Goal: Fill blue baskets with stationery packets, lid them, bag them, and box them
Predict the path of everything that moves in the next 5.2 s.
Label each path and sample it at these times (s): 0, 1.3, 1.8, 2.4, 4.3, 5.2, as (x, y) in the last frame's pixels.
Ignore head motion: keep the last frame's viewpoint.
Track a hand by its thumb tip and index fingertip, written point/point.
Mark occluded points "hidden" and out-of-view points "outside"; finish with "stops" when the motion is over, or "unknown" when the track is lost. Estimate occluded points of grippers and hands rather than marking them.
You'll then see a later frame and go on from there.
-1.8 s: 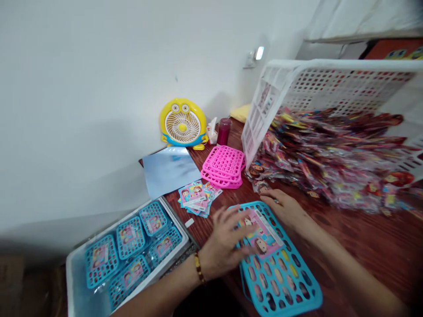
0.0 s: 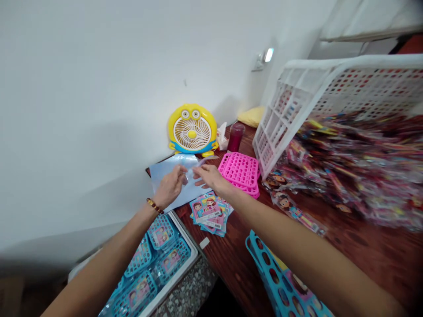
clear plastic bag: (188, 176) (232, 183) (287, 179) (296, 182) (258, 174) (261, 178)
left hand: (184, 175)/(186, 172) (209, 178)/(212, 160) (250, 196)/(262, 174) (253, 201)/(263, 184) (250, 212)/(256, 199) (225, 196)/(237, 169)
right hand: (193, 169)/(194, 174) (254, 199)/(250, 203) (278, 198)/(265, 195) (289, 189)/(277, 188) (248, 176)/(246, 159) unknown

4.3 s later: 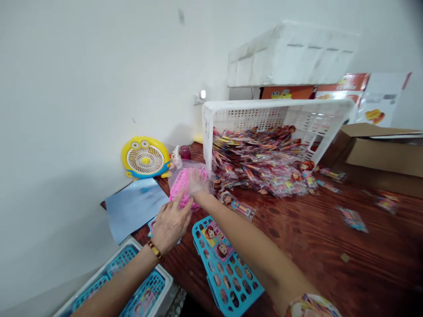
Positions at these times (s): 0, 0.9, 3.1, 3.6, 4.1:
clear plastic bag: (190, 181) (188, 184) (231, 211) (242, 218) (261, 221)
left hand: (187, 212)/(192, 200) (169, 205)/(173, 182) (228, 242)/(229, 231) (242, 261)/(249, 254) (252, 252)/(259, 251)

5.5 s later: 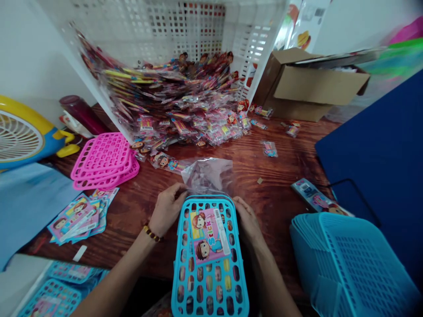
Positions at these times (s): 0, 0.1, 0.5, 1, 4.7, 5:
blue lidded basket with cartoon label: (210, 255) (210, 255) (210, 255) (210, 255) (200, 297) (204, 280)
clear plastic bag: (208, 178) (209, 178) (207, 178) (216, 182) (204, 250) (206, 247)
left hand: (187, 193)/(189, 193) (187, 193)/(189, 193) (186, 196)/(190, 194) (180, 213)/(183, 209) unknown
right hand: (232, 200)/(233, 208) (231, 199)/(233, 208) (235, 201)/(234, 207) (241, 224)/(238, 224) outside/(232, 299) unknown

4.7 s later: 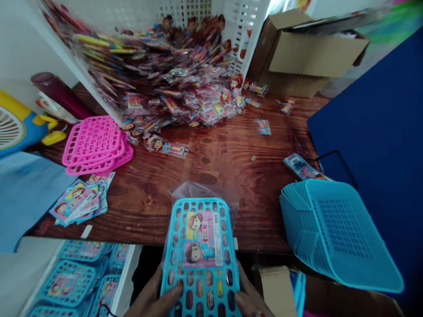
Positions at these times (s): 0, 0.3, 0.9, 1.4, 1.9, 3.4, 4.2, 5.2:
blue lidded basket with cartoon label: (201, 257) (203, 248) (209, 227) (212, 232) (213, 230) (218, 224) (213, 223) (216, 205)
clear plastic bag: (202, 220) (204, 216) (208, 205) (213, 216) (215, 211) (223, 210) (216, 209) (212, 195)

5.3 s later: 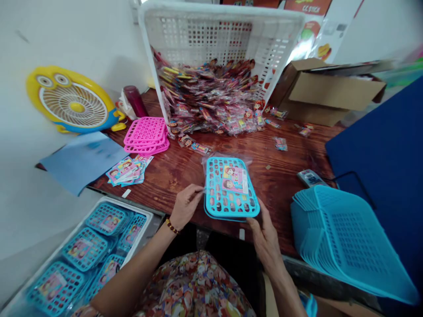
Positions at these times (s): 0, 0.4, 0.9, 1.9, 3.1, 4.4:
blue lidded basket with cartoon label: (230, 187) (229, 186) (226, 188) (223, 184) (226, 178) (223, 197)
clear plastic bag: (228, 179) (227, 180) (225, 181) (222, 178) (226, 170) (222, 193)
left hand: (201, 193)/(204, 192) (196, 199)/(197, 192) (191, 204)/(195, 197) (194, 200)/(197, 200) (208, 202)/(203, 183) unknown
right hand: (250, 215)/(256, 198) (248, 215)/(254, 198) (244, 220)/(254, 203) (229, 212)/(236, 195) (240, 207)/(252, 190) (241, 229)/(248, 214)

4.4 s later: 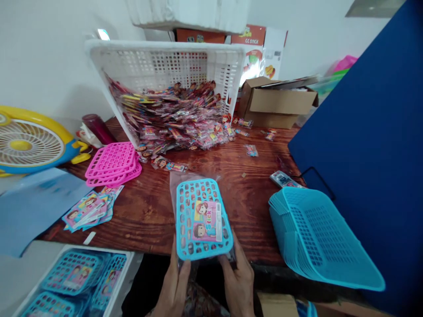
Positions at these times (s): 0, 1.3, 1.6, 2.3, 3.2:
blue lidded basket with cartoon label: (202, 218) (203, 221) (202, 218) (206, 230) (204, 233)
clear plastic bag: (200, 214) (202, 217) (200, 214) (203, 226) (201, 231)
right hand: (223, 251)/(228, 232) (246, 250)/(246, 228) (231, 246)/(231, 224) (240, 284)/(238, 261) (202, 289)/(198, 259)

